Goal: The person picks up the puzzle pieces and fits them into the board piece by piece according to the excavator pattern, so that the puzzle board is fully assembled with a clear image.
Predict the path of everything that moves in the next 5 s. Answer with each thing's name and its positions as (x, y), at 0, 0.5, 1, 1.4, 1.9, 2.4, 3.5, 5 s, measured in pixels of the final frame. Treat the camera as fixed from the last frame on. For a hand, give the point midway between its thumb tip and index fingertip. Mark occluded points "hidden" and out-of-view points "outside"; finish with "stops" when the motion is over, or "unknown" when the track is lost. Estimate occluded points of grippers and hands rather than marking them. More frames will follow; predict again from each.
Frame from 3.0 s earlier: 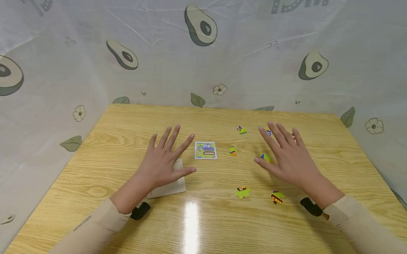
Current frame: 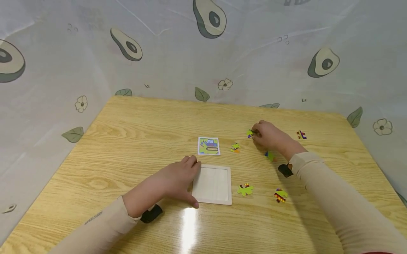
green corner puzzle piece with excavator arm: (251, 133) (250, 135) (237, 139) (212, 166) (203, 172) stops
right hand: (256, 135) (254, 136) (242, 140) (217, 165) (210, 173) (208, 174) (221, 163) (274, 131)

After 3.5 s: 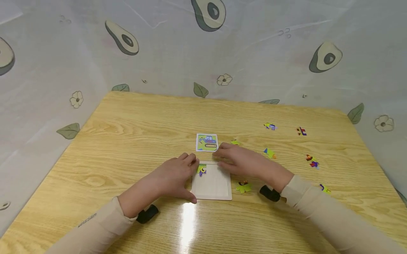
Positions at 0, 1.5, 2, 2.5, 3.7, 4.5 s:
green puzzle piece with pale cab window: (270, 126) (269, 126) (270, 125) (261, 126) (210, 170) (209, 169)
right hand: (220, 161) (274, 128) (275, 126) (266, 128) (217, 172) (215, 171)

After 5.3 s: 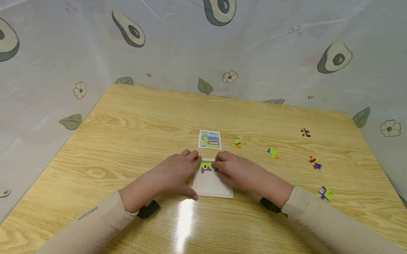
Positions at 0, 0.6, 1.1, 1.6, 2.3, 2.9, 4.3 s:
green corner puzzle piece with purple cab: (326, 193) (326, 193) (326, 193) (326, 194) (335, 185) (296, 180) (223, 168)
right hand: (219, 171) (273, 173) (325, 190) (329, 195) (340, 185) (302, 182) (228, 169)

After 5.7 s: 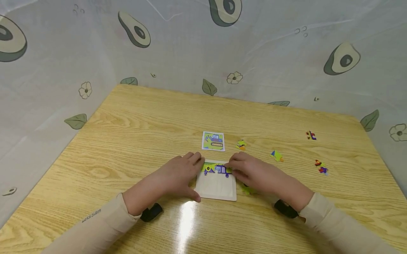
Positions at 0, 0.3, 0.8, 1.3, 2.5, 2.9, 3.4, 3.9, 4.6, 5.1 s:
green and orange puzzle piece: (242, 145) (242, 145) (243, 148) (244, 151) (217, 175) (207, 179) (205, 178) stops
right hand: (233, 170) (244, 151) (248, 150) (248, 153) (222, 176) (213, 179) stops

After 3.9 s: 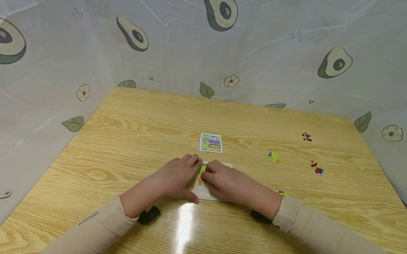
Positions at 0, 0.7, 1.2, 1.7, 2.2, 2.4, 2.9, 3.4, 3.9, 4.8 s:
right hand: (210, 182) (210, 183) (211, 182) (210, 183) (210, 183) (208, 182) (208, 183) (209, 183) (237, 172) (321, 173)

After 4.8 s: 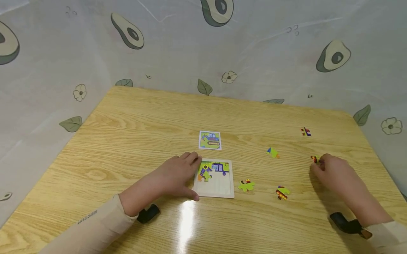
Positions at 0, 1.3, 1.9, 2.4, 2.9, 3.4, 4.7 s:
purple and red puzzle piece: (316, 161) (319, 162) (314, 161) (298, 155) (267, 164) (239, 172) (214, 178)
right hand: (321, 168) (324, 161) (317, 163) (300, 157) (270, 167) (242, 172) (218, 177)

